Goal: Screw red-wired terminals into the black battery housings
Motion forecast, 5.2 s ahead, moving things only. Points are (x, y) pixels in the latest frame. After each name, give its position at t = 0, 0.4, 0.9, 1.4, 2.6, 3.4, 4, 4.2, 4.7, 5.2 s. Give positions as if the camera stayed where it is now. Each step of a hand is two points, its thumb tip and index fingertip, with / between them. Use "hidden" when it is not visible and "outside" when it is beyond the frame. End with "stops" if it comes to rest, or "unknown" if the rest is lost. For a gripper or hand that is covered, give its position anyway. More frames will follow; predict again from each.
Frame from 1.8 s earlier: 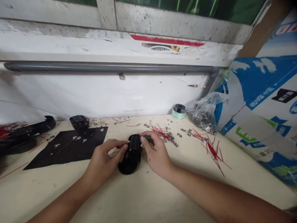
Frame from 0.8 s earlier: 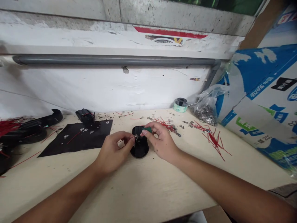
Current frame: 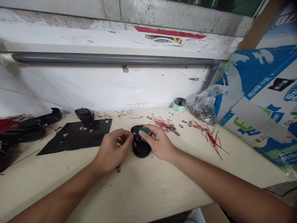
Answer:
small flat green tool: (144, 131) (145, 131) (145, 131) (143, 134) (143, 135) (142, 134) (146, 130) (148, 128) (143, 134) (151, 133)
left hand: (134, 136)/(134, 139) (133, 132)/(132, 137) (135, 133)/(134, 140) (136, 135)/(136, 140) (137, 136)/(136, 143) (137, 141)/(138, 146) (140, 139)/(140, 140) (140, 139)/(140, 138) (137, 134)/(136, 137) (137, 137)/(136, 140)
right hand: (139, 131)/(139, 135) (141, 130)/(142, 136) (140, 131)/(140, 135) (138, 132)/(140, 139) (138, 132)/(139, 138) (138, 134)/(140, 141) (141, 130)/(145, 138) (144, 124)/(146, 133) (139, 131)/(141, 139) (145, 134)/(144, 135)

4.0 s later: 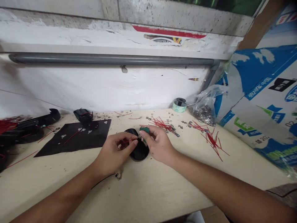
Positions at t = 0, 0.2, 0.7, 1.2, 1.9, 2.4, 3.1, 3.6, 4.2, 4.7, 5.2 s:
small flat green tool: (145, 131) (147, 130) (142, 135) (150, 134) (150, 135) (149, 136) hidden hidden (143, 137) (143, 141) (143, 143)
left hand: (139, 141)/(139, 142) (139, 141)/(139, 139) (136, 136)/(135, 138) (136, 138)/(135, 141) (137, 140)/(138, 145) (137, 142)/(138, 145) (136, 142)/(138, 146) (137, 136)/(140, 131) (135, 136)/(135, 131) (138, 139)/(138, 131) (138, 139)/(139, 133)
right hand: (140, 131)/(144, 139) (143, 125)/(145, 135) (138, 132)/(140, 140) (144, 135)/(143, 137) (140, 131)/(141, 141) (140, 132)/(140, 140) (140, 132)/(141, 142) (142, 128)/(142, 134) (139, 133)/(139, 131) (137, 138)/(137, 136) (136, 138)/(139, 137)

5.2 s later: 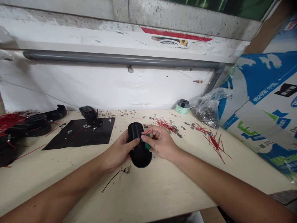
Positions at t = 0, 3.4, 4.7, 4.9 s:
black plastic battery housing: (7, 152) (122, 124) (136, 148) (135, 151)
small flat green tool: (147, 141) hidden (158, 137) (157, 129)
left hand: (143, 138)/(143, 132) (126, 138)/(121, 116) (144, 134)/(143, 136) (144, 135)/(143, 140)

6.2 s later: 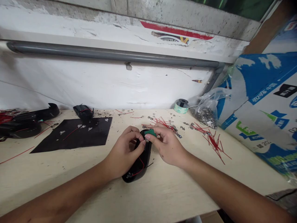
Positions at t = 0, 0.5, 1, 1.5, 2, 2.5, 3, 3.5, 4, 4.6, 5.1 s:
black plastic battery housing: (138, 159) (139, 158) (139, 154) (139, 153) (145, 158) (145, 154) (145, 146) (149, 150) (150, 154) stops
small flat green tool: (150, 134) (149, 132) (156, 136) (156, 144) (157, 144) (159, 141) (160, 139) hidden hidden hidden hidden
left hand: (147, 141)/(146, 145) (146, 139)/(145, 144) (143, 136)/(142, 140) (142, 135)/(139, 132) (133, 140)/(149, 137) (134, 138)/(142, 138) (138, 140)/(143, 138) (144, 141)/(147, 144) (143, 143)/(147, 147) (144, 142)/(148, 146) (143, 146)/(151, 150)
right hand: (146, 134)/(149, 143) (146, 132)/(148, 140) (148, 130)/(144, 127) (146, 132)/(148, 138) (148, 133)/(149, 139) (150, 132)/(152, 138) (152, 127)/(155, 137) (152, 128)/(154, 139) (150, 131)/(150, 140) stops

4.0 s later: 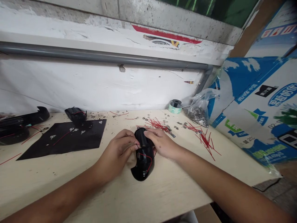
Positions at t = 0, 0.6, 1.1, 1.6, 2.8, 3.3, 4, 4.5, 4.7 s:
black plastic battery housing: (143, 155) (142, 154) (144, 154) (148, 147) (141, 145) (141, 147) (141, 148) stops
left hand: (137, 144)/(140, 148) (138, 143)/(141, 147) (136, 147)/(144, 151) (138, 138)/(142, 131) (138, 137)/(138, 134) (139, 139)/(140, 133) (138, 139)/(141, 133) (139, 141)/(143, 133) (140, 142)/(143, 133)
right hand: (144, 132)/(144, 141) (144, 131)/(145, 138) (144, 131)/(146, 140) (148, 126)/(149, 134) (140, 137)/(141, 134) (139, 140)/(143, 137) (140, 140)/(144, 138) (140, 141)/(143, 139) (139, 142)/(143, 140)

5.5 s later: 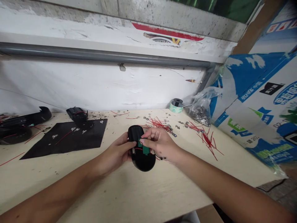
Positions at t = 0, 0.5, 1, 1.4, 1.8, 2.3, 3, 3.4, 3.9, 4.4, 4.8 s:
black plastic battery housing: (141, 149) (140, 145) (130, 133) (131, 134) (130, 133) (125, 130) (128, 130) (132, 140) (136, 144) stops
small flat green tool: (144, 146) (147, 137) (160, 133) (162, 135) (157, 153) (163, 135) (163, 136) (163, 138) hidden hidden hidden
left hand: (139, 141)/(143, 131) (138, 137)/(139, 129) (130, 131)/(129, 125) (132, 131)/(129, 125) (129, 130)/(127, 125) (124, 129)/(123, 123) (129, 129)/(124, 125) (131, 131)/(131, 125) (136, 136)/(137, 125) (139, 138)/(138, 123) (139, 138)/(138, 125)
right hand: (139, 141)/(143, 138) (145, 133)/(145, 130) (148, 132)/(146, 135) (145, 133)/(143, 139) (140, 164)/(137, 162) (144, 140)/(147, 124) (127, 177)/(121, 168) (147, 138)/(143, 143) (139, 136)/(139, 137) (140, 135)/(142, 137) (140, 136)/(141, 137)

